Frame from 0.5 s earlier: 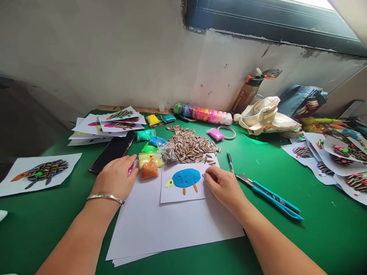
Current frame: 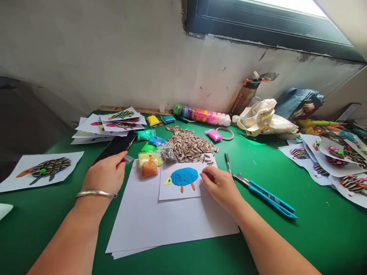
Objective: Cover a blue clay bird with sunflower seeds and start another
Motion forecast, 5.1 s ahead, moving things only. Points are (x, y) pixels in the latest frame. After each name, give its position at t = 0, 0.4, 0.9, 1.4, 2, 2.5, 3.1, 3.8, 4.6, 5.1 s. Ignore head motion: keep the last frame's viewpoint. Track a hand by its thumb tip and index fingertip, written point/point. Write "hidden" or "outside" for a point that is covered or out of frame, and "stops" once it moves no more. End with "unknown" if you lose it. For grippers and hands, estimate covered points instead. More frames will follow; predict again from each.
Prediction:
small bag of magenta clay: (126, 159) (170, 188) (171, 170) (174, 168) (173, 170) (173, 172) (174, 173) (170, 170) (172, 173) (173, 174)
left hand: (122, 159)/(123, 153) (175, 178)/(176, 167) (184, 166)/(180, 167) (182, 163)/(179, 166) (183, 168)/(178, 173) (183, 172)/(178, 175) (184, 170)/(179, 177) (180, 166)/(176, 170) (182, 169)/(178, 172) (185, 171)/(179, 175)
right hand: (204, 175)/(203, 179) (189, 177)/(187, 178) (188, 163)/(191, 170) (187, 167)/(187, 174) (186, 169)/(186, 177) (184, 177)/(186, 181) (187, 178)/(189, 182) (183, 173)/(183, 179) (184, 178)/(185, 182) (183, 179)/(184, 184)

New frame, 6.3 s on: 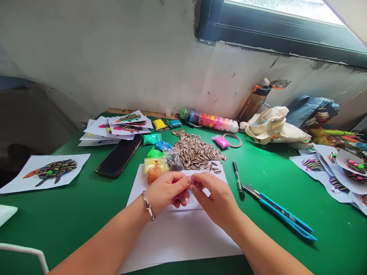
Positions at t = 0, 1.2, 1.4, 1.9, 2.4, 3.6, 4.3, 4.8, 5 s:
small bag of magenta clay: (182, 194) (185, 194) (185, 190) (168, 167) (146, 156) hidden hidden hidden hidden
left hand: (196, 177)/(189, 191) (199, 180)/(188, 194) (196, 178)/(186, 191) (175, 156)/(172, 167) (156, 151)/(155, 157) (158, 152)/(156, 138) (163, 157)/(166, 152) (165, 158)/(168, 156) (165, 158)/(169, 157)
right hand: (194, 186)/(189, 185) (199, 188)/(198, 194) (201, 189)/(197, 194) (196, 180)/(194, 182) (196, 182)/(190, 181) (191, 184)/(189, 182) (192, 182)/(188, 180) (191, 186)/(191, 187) (194, 183)/(189, 183)

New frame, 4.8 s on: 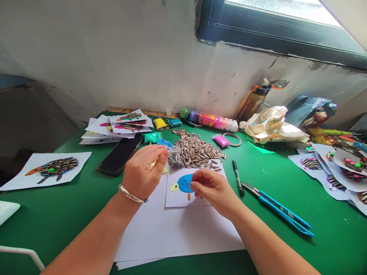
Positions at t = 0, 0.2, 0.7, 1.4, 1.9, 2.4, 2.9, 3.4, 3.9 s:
left hand: (167, 155)/(170, 153) (167, 155)/(171, 154) (170, 158)/(173, 157) (172, 161)/(176, 159) (172, 161)/(177, 159) (172, 161)/(176, 162) (171, 161)/(175, 165) (172, 161)/(176, 167) (170, 160)/(173, 170)
right hand: (192, 183)/(192, 184) (195, 180)/(190, 180) (191, 187)/(189, 191) (190, 188)/(189, 193) (188, 186)/(186, 192) (174, 186)/(167, 190) (179, 189)/(168, 186) (175, 187)/(167, 189) (172, 196)/(166, 190)

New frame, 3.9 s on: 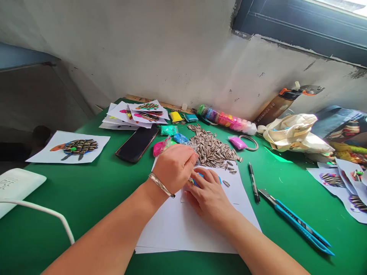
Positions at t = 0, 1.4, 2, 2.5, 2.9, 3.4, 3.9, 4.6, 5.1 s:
left hand: (195, 154)/(195, 164) (199, 158)/(197, 166) (202, 165)/(200, 172) (198, 170)/(198, 176) (193, 172)/(195, 177) (188, 175)/(191, 181) (188, 180)/(201, 182) (186, 185)/(201, 183) (189, 184)/(201, 182)
right hand: (189, 190)/(182, 183) (237, 174)/(228, 171) (232, 182)/(225, 185) (230, 181)/(223, 182) (230, 182)/(222, 183) (232, 181)/(223, 178) (229, 182)/(220, 181) (229, 181)/(221, 179) (230, 181)/(222, 179)

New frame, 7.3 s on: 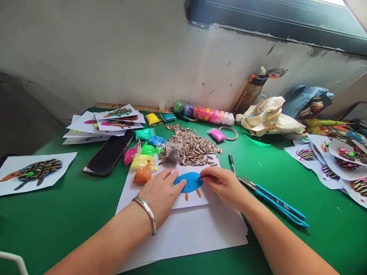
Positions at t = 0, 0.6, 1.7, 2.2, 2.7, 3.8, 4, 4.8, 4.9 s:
striped sunflower seed: (201, 178) (201, 177) (204, 174) (204, 174) (204, 173) (190, 173) (185, 179) (177, 183) (176, 184)
left hand: (170, 192)/(184, 181) (171, 190)/(185, 181) (175, 193)/(189, 184) (170, 193)/(184, 183) (170, 190)/(182, 181) (166, 197)/(183, 189) (167, 193)/(178, 193) (163, 194)/(171, 197) (164, 194)/(172, 196)
right hand: (207, 178)/(200, 179) (207, 179)/(200, 179) (209, 176)/(203, 174) (209, 175)/(203, 173) (210, 174)/(203, 173) (195, 175)/(189, 174) (190, 179)/(184, 182) (181, 183)/(181, 189) (181, 183)/(182, 190)

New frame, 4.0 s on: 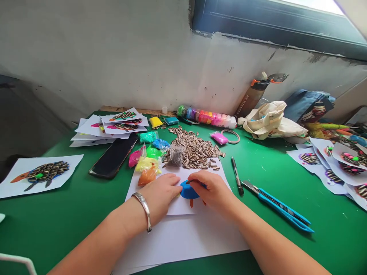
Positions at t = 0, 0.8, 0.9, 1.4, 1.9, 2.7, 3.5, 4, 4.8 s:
striped sunflower seed: (189, 182) (181, 186) (180, 186) (180, 185) (182, 186) (182, 186) (182, 186) (182, 186) hidden
striped sunflower seed: hidden hidden hidden hidden hidden (204, 166) (186, 185) (183, 190) (184, 185)
left hand: (171, 195)/(182, 196) (167, 196)/(175, 199) (168, 197)/(176, 199) (167, 196)/(174, 200) (166, 197)/(173, 202) (172, 192)/(176, 198) (174, 192)/(175, 199) (174, 192)/(174, 199) (184, 186)/(187, 191)
right hand: (194, 182)/(187, 185) (185, 185)/(185, 192) (185, 186)/(185, 193) (185, 185)/(182, 188) (186, 185)/(184, 190) (209, 167)/(204, 170) (192, 185)/(185, 190) (188, 190)/(182, 196) (190, 186)/(186, 191)

